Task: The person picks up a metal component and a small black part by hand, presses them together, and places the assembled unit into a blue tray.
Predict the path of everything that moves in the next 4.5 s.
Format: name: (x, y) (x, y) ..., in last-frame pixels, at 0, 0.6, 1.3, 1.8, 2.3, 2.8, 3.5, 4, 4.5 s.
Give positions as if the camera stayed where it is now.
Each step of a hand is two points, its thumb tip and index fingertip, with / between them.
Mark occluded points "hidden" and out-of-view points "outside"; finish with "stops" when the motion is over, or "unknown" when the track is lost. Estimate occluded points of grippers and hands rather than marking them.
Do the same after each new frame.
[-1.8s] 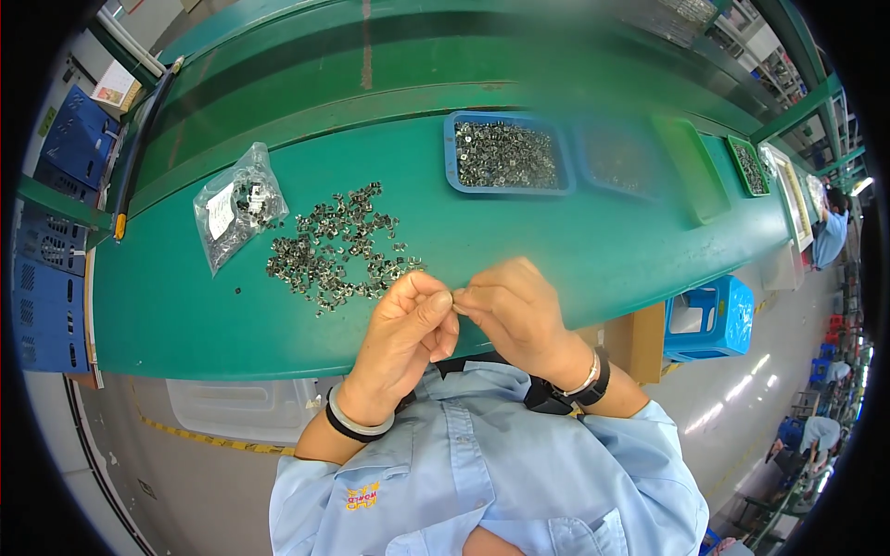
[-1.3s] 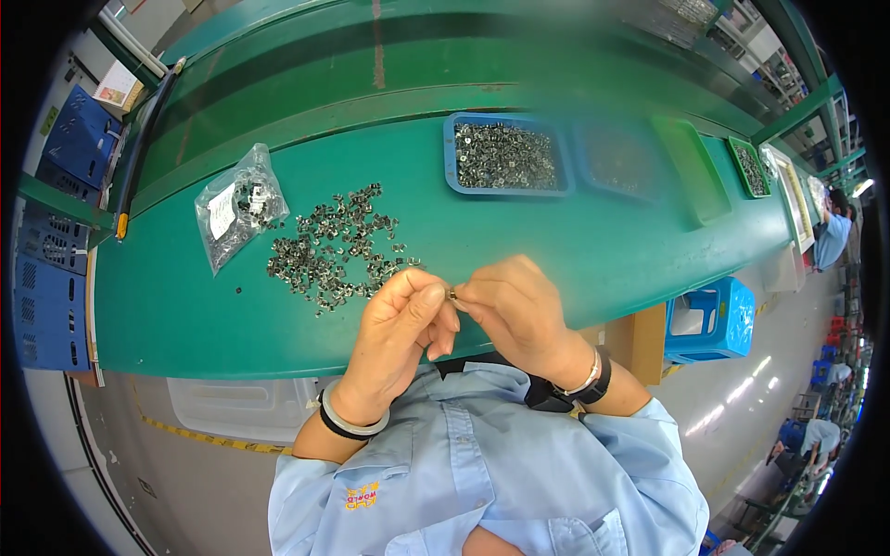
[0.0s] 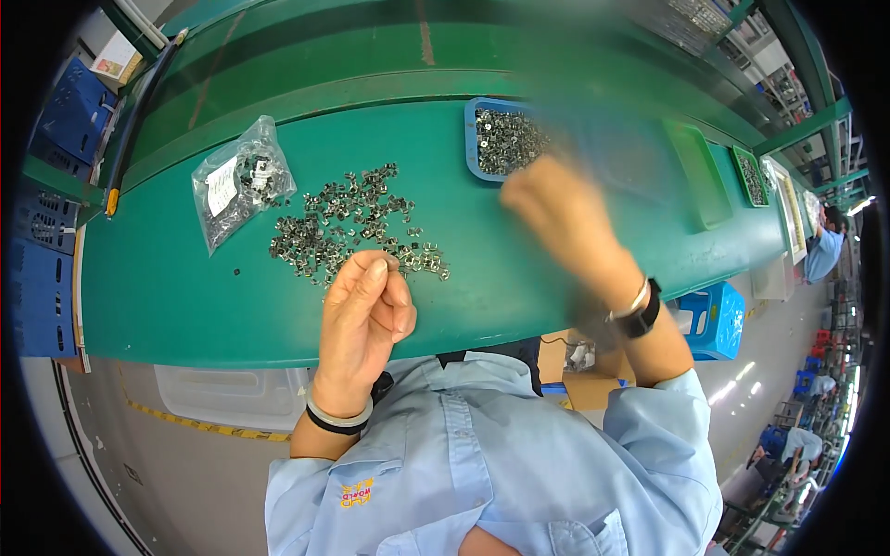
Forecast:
small metal component: hidden (462, 256) (473, 277) (480, 286) (490, 290) (487, 290) hidden hidden hidden
small metal component: hidden hidden hidden hidden hidden hidden hidden (456, 275) (473, 280)
left hand: (371, 263)/(390, 263) (398, 273)/(414, 272) (459, 273)/(468, 281) (466, 274)/(468, 288) (470, 279)/(481, 289) (472, 280)/(481, 286) (370, 262)/(389, 262) (427, 270)/(441, 272) (458, 278)/(474, 284)
right hand: (511, 203)/(513, 190) (475, 264)/(477, 254) (483, 287)/(487, 274) (487, 293)/(494, 284) (494, 298)/(503, 286) (489, 299)/(497, 287) (467, 243)/(465, 230) (471, 285)/(469, 265) (487, 287)/(487, 270)

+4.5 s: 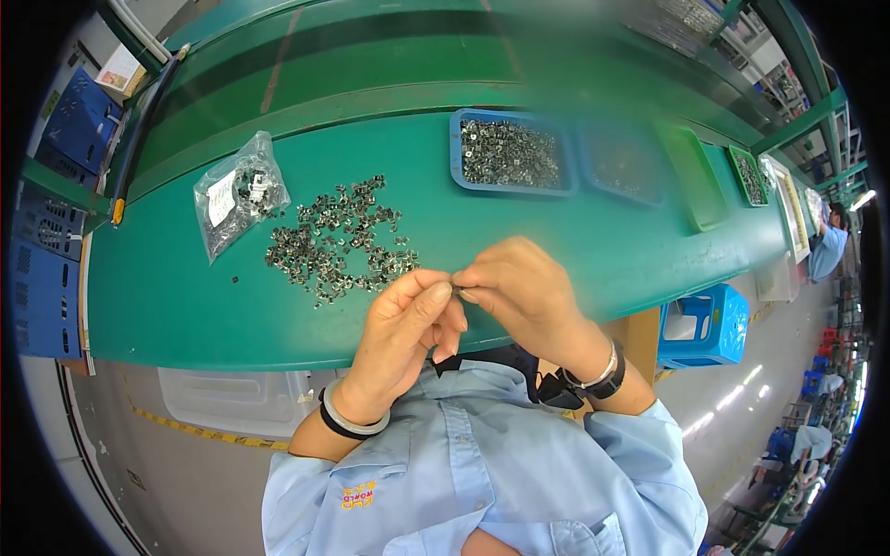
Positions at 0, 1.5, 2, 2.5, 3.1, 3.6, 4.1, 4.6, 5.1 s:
small metal component: hidden hidden hidden hidden (416, 251) (436, 276) (450, 273) (455, 281) (457, 296)
left hand: (439, 284)/(457, 290) (446, 283)/(451, 292) (444, 289)/(454, 297) (388, 266)/(408, 273) (358, 268)/(378, 272) (413, 271)/(429, 274) (431, 271)/(456, 264) (439, 281)/(453, 286) (443, 286)/(445, 298)
right hand: (470, 293)/(468, 276) (475, 296)/(476, 287) (469, 307)/(473, 295) (515, 211)/(518, 201) (426, 256)/(429, 244) (455, 282)/(455, 266) (461, 282)/(466, 262) (466, 289)/(469, 273) (466, 305)/(469, 292)

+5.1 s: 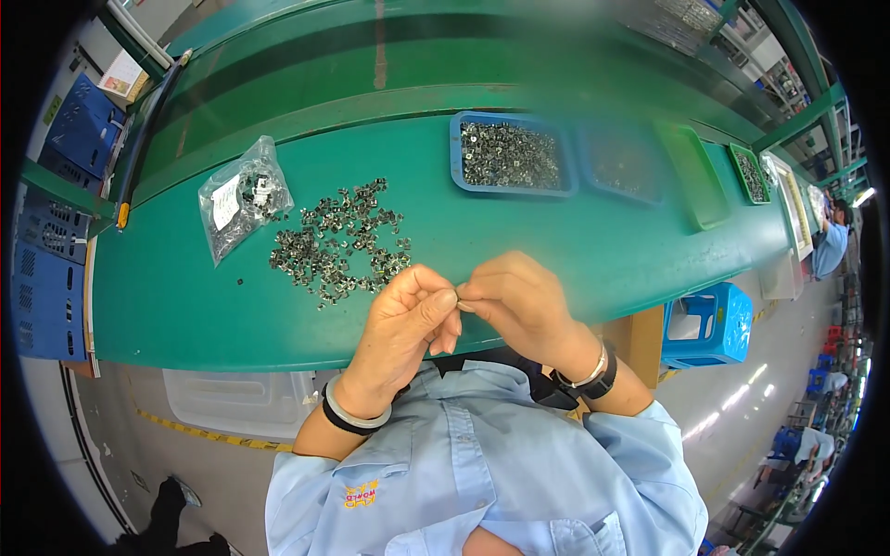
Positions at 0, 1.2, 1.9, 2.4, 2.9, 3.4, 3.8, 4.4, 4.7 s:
small metal component: hidden hidden (422, 275) (442, 267) (450, 272) (451, 279) (449, 283) (450, 283) (452, 291)
left hand: (444, 287)/(446, 298) (439, 283)/(448, 287) (355, 269)/(370, 270) (429, 273)/(440, 266) (434, 269)/(449, 271) (431, 274)/(447, 277) (432, 276)/(441, 280) (431, 277)/(440, 284) (429, 284)/(442, 292)
right hand: (467, 305)/(469, 292) (467, 295)/(470, 286) (437, 280)/(432, 267) (458, 276)/(454, 261) (463, 276)/(459, 261) (459, 285)/(460, 268) (457, 291)/(458, 276) (463, 292)/(463, 280) (459, 299)/(465, 286)

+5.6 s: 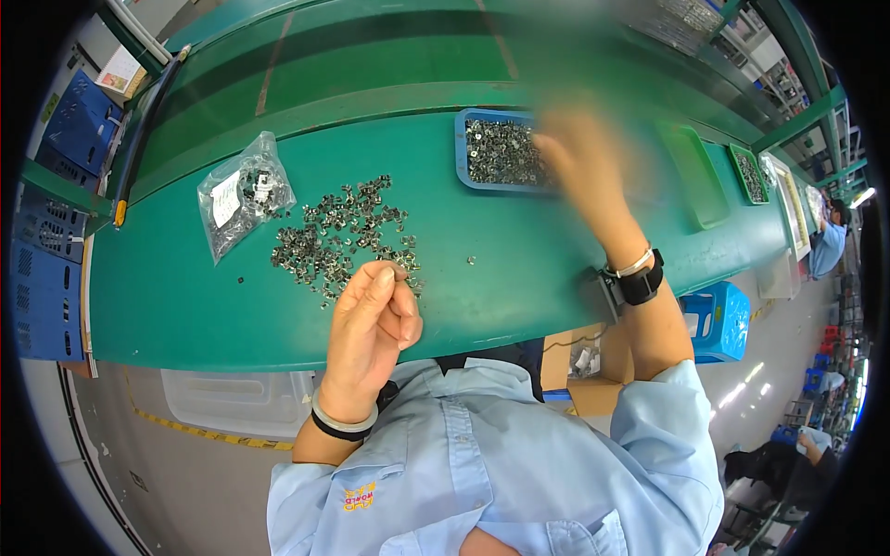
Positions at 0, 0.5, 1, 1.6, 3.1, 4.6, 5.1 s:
small metal component: (471, 260) (468, 262) (452, 288) (453, 288) (462, 300) hidden hidden
small metal component: hidden hidden hidden hidden hidden (418, 262) (453, 261)
left hand: (381, 272)/(399, 275) (407, 279)/(424, 282) (436, 283)/(453, 298) (437, 282)/(456, 285) (438, 287)/(447, 297) (366, 281)/(381, 281) (408, 282)/(421, 274)
right hand: (542, 150)/(542, 140) (481, 273)/(475, 261) (464, 301)/(461, 282) (463, 298)/(463, 280) (465, 305)/(471, 293) (428, 271)/(429, 257) (462, 271)/(463, 255)

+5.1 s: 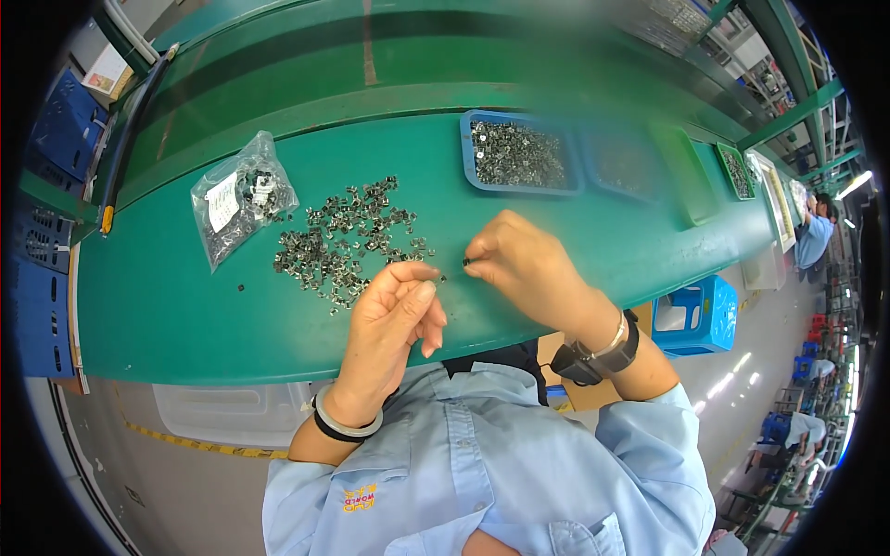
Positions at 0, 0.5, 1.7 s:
small metal component: (466, 261) (454, 292) (471, 304)
left hand: (424, 284)/(435, 275) (438, 291)/(450, 294) (457, 299)/(466, 313)
right hand: (474, 271)/(477, 255) (466, 299)/(468, 282) (478, 309)/(479, 297)

